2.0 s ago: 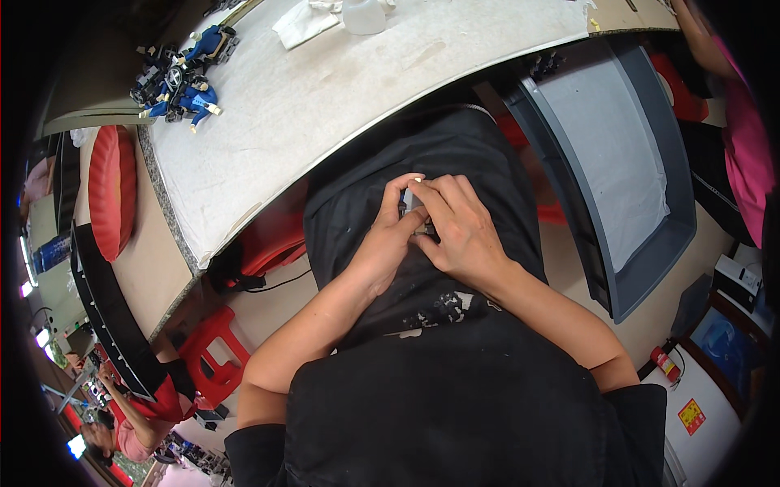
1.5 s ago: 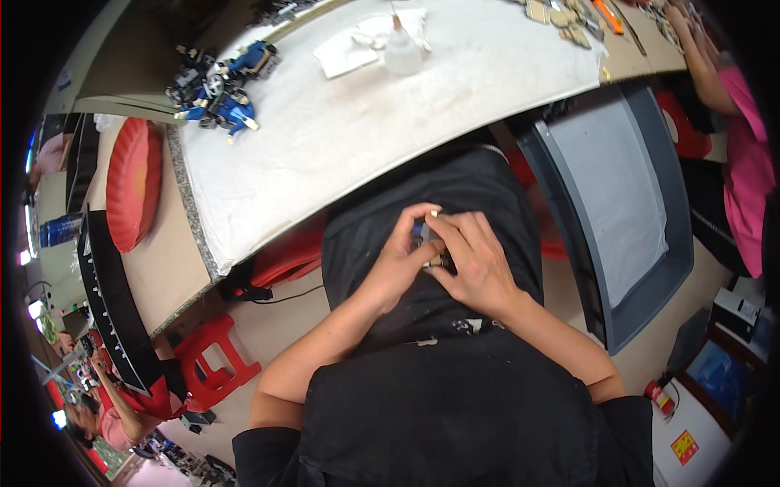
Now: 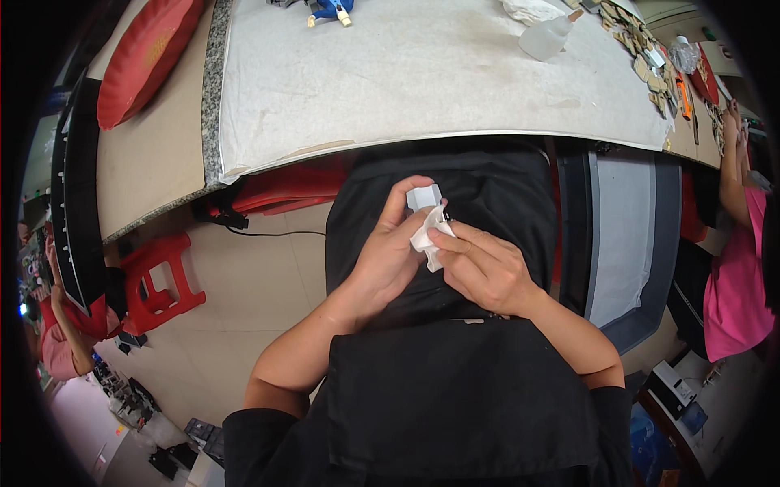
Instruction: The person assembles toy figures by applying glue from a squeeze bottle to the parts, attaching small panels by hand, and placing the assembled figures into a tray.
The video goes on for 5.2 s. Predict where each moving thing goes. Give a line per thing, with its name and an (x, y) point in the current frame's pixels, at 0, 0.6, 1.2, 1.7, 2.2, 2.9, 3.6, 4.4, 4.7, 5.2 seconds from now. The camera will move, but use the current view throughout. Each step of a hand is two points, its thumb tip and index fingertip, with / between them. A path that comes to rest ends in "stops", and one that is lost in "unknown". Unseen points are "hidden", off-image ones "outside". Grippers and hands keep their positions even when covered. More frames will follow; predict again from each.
blue toy figure with gray and tan panel: (425, 205) (424, 216) (448, 237) (462, 237) (459, 234) (446, 237) (482, 231) (472, 223) (493, 211) (528, 207)
folded white tissue: (431, 235) (511, 213) (432, 45) stops
left hand: (427, 207)/(426, 180) (429, 214)/(423, 180) (456, 239)/(460, 202) (454, 217)/(470, 188) (466, 235)/(477, 198) (449, 251)/(463, 202) (471, 235)/(491, 189) (477, 237)/(488, 185) (502, 229)/(514, 183) (529, 220)/(545, 185)
right hand: (445, 262)/(449, 253) (519, 231)/(534, 219) (455, 268)/(448, 195) (468, 261)/(473, 204) (466, 259)/(477, 216) (456, 262)/(461, 214) (480, 253)/(507, 208) (473, 248)/(494, 200) (487, 235)/(517, 197) (525, 230)/(553, 191)

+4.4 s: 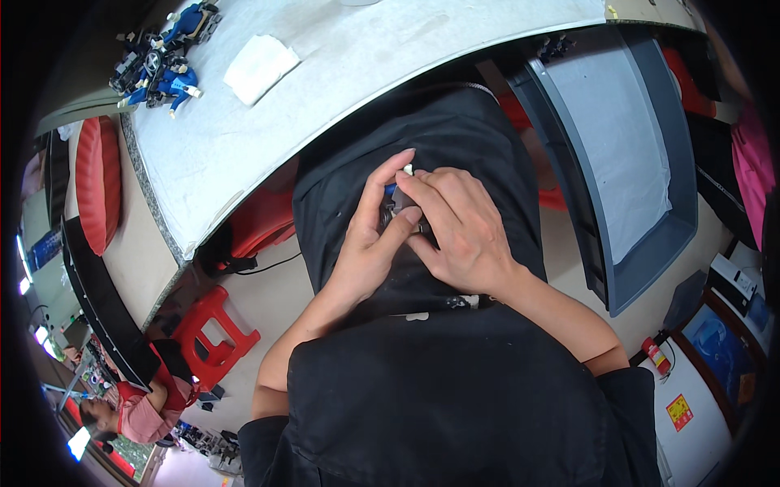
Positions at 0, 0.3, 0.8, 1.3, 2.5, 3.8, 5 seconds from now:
blue toy figure with gray and tan panel: (402, 205) (414, 186) (453, 165) (450, 157) (611, 87) hidden hidden
blue toy figure with gray base: (193, 23) (193, 23) (193, 23) (193, 23) (193, 23) (236, 4) (283, 59)
left hand: (416, 216)/(409, 157) (432, 200)/(430, 144) (464, 177)/(469, 130) (427, 156)/(425, 103) (447, 167)/(463, 145) (247, 6)/(230, 7) (311, 80)/(277, 45)
right hand: (417, 228)/(406, 176) (425, 210)/(427, 162) (462, 190)/(469, 136) (450, 194)/(472, 122) (625, 95)/(625, 93) (578, 27)/(584, 17) (393, 6)/outside

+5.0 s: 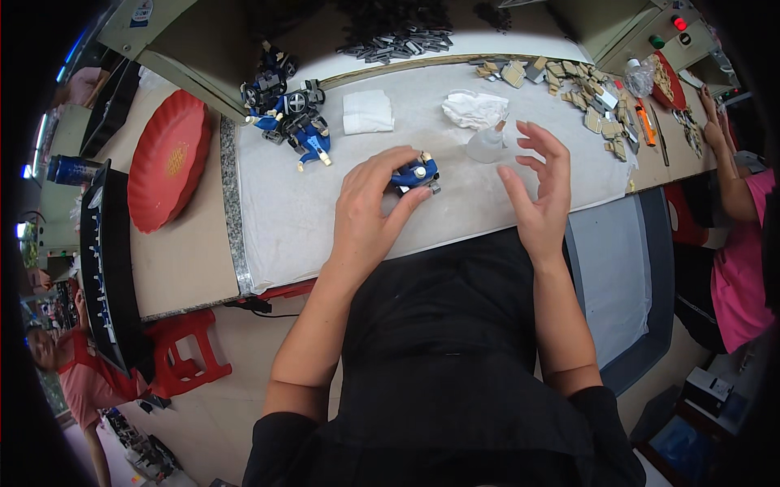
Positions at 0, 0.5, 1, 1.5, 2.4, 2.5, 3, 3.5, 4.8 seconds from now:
blue toy figure with gray base: (416, 174) (418, 179) (414, 178) (427, 180) (431, 170) (430, 169) (429, 170) hidden (383, 172)
left hand: (425, 197)/(413, 158) (418, 213)/(409, 154) (415, 212)/(409, 156) (428, 211)/(425, 155) (435, 200)/(425, 140) stops
right hand: (501, 168)/(531, 125) (481, 160)/(505, 122) (481, 157)/(501, 124) (502, 159)/(519, 130) (505, 153)/(515, 124) (504, 151)/(515, 122) (509, 148)/(519, 121) (510, 150)/(520, 123) (536, 128)/(540, 105)

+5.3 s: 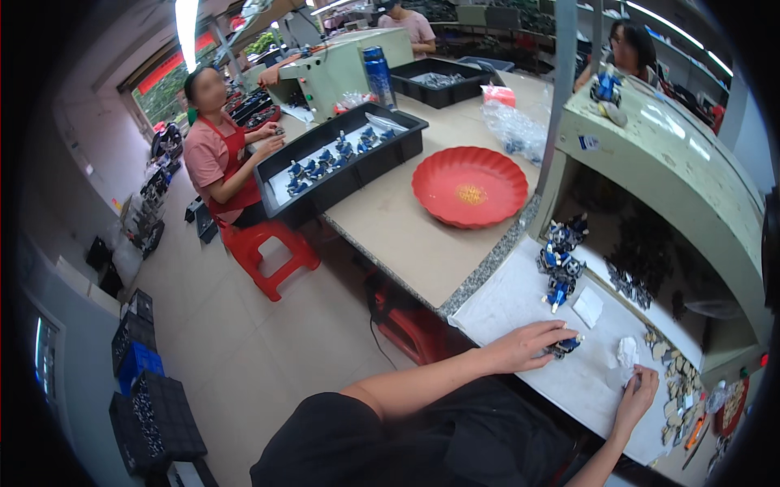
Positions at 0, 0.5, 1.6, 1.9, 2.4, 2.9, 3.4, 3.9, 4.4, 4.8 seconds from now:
blue toy figure with gray base: (564, 345) (554, 339) (547, 334) (552, 337) (550, 341) (550, 341) (549, 340) (560, 345) (565, 345) (568, 345)
crumpled white tissue: (628, 354) (639, 361) (641, 358) (643, 356) (652, 392) (647, 387) stops
translucent glue squeeze bottle: (617, 379) (617, 379) (617, 379) (617, 379) (617, 379) (617, 379) (617, 379) (615, 408) (594, 417) (571, 405)
left hand: (545, 356)/(571, 330) (542, 353)/(564, 321) (532, 349)/(555, 318) (534, 352)/(560, 322) (532, 357)/(561, 328) (532, 356)/(561, 336) (534, 355)/(556, 331) (544, 362)/(569, 336) unknown
right hand: (633, 378)/(639, 367) (647, 378)/(647, 374) (655, 386)/(662, 379) (638, 370)/(648, 358) (643, 401)/(647, 396) (553, 379)/(559, 371) (607, 393)/(636, 391) (606, 407)/(624, 401) (582, 415)/(604, 413) (555, 398)/(585, 398)

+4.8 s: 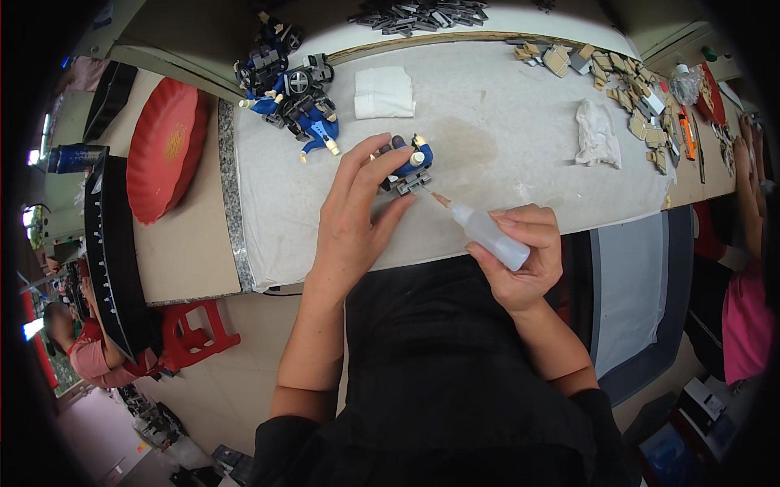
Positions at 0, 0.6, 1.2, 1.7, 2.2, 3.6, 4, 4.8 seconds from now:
right hand: (460, 246)/(501, 222) (451, 249)/(484, 228) (453, 246)/(485, 227) (452, 246)/(488, 228) stops

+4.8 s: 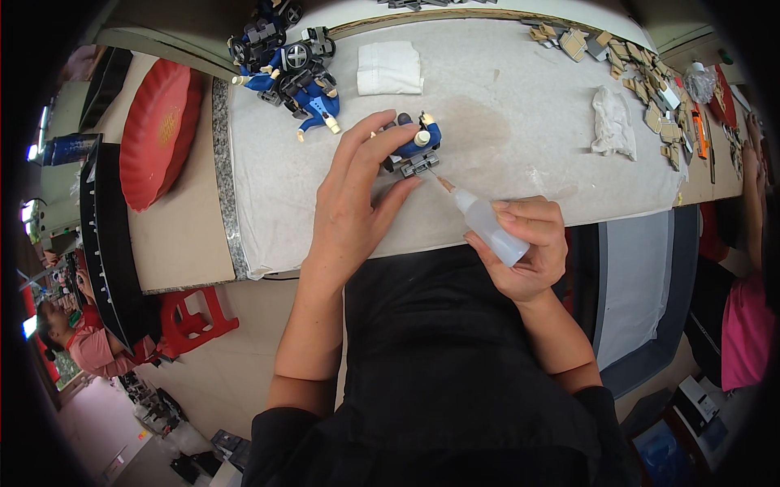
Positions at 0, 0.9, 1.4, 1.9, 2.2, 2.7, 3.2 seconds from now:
translucent glue squeeze bottle: (491, 228) (512, 236) (524, 93) stops
small gray and tan panel: hidden (547, 34) (547, 34) (553, 33) (584, 121) (421, 173) (418, 181)
left hand: (414, 183)/(408, 128) (413, 174)/(412, 125) (400, 181)/(395, 124) (410, 176)/(412, 125) (415, 170)/(420, 120) stops
right hand: (464, 234)/(499, 218) (481, 238)/(523, 220) (506, 106)/(535, 65) (581, 45)/(574, 21) (596, 128)/(602, 98) (456, 163)/(435, 154) (449, 167)/(436, 162)

